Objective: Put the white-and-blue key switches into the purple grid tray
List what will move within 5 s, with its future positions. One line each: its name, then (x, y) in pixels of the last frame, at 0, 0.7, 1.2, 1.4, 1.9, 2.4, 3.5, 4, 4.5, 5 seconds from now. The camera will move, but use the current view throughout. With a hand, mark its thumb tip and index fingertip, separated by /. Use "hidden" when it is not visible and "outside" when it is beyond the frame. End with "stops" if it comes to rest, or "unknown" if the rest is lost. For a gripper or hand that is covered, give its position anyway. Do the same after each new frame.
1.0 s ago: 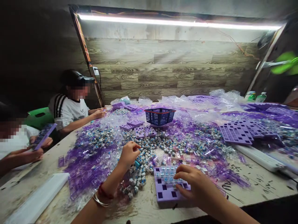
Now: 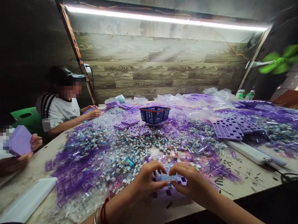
left hand: (170, 185)/(166, 176) (169, 188)/(169, 181) (171, 188)/(169, 186) (172, 188)/(170, 186) (172, 184)/(169, 183) (172, 183)/(170, 186) (171, 187)/(171, 185) (171, 186)/(168, 188) stops
right hand: (175, 180)/(171, 178) (173, 183)/(171, 184) (172, 183)/(173, 192) (171, 183)/(174, 193) (172, 183)/(175, 194) (170, 183)/(167, 192) (173, 182)/(172, 175) (173, 185)/(173, 172) (172, 186)/(175, 172) (170, 184)/(174, 175)

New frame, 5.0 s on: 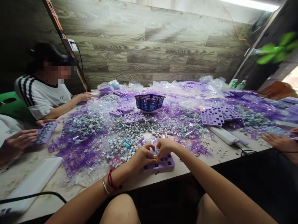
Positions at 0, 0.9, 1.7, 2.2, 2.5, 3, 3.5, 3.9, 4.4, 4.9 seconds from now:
white-and-blue key switch: hidden hidden hidden (134, 136) (146, 145) (146, 145) (150, 151) (156, 158) hidden hidden
left hand: (158, 162)/(156, 161) (124, 133)/(129, 131) (126, 138)/(127, 136) (134, 138)/(137, 136) (144, 147)/(148, 146) (143, 149)/(150, 138) (149, 153)/(154, 144) (155, 161)/(156, 154) (155, 163)/(160, 160) (156, 162)/(163, 159)
right hand: (158, 160)/(161, 154) (166, 135)/(164, 136) (164, 161)/(163, 162) (163, 158)/(162, 161) (161, 157)/(161, 160) (163, 158)/(162, 161) (161, 155)/(159, 152) (161, 159)/(157, 158) (167, 159)/(163, 157) (165, 158)/(162, 157)

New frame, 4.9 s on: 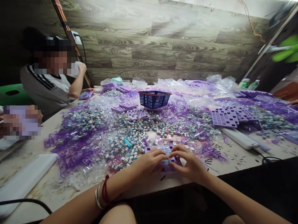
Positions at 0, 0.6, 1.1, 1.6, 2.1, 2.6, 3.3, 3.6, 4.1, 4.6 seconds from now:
left hand: (162, 165)/(170, 162) (164, 165)/(173, 163) (164, 166)/(171, 163) (164, 167)/(169, 165) (163, 169)/(171, 163) (166, 167)/(167, 164) (165, 166)/(167, 164) (161, 163)/(168, 162) (130, 131)/(135, 127) (127, 135)/(130, 133)
right hand: (173, 161)/(169, 160) (172, 161)/(171, 164) (173, 162)/(172, 163) (172, 161)/(171, 166) (171, 162)/(173, 170) (170, 160)/(173, 167) (170, 161)/(176, 163) (179, 139)/(176, 134) (171, 135)/(170, 136) (175, 148)/(171, 147)

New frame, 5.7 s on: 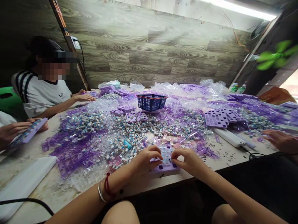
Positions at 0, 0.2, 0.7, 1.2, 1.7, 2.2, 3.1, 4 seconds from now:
left hand: (163, 162)/(164, 163) (163, 161)/(164, 162) (163, 161)/(164, 162) (163, 160)/(164, 162) (163, 161)/(164, 163) (159, 157)/(162, 157) (166, 163)/(168, 156) (165, 165)/(172, 163)

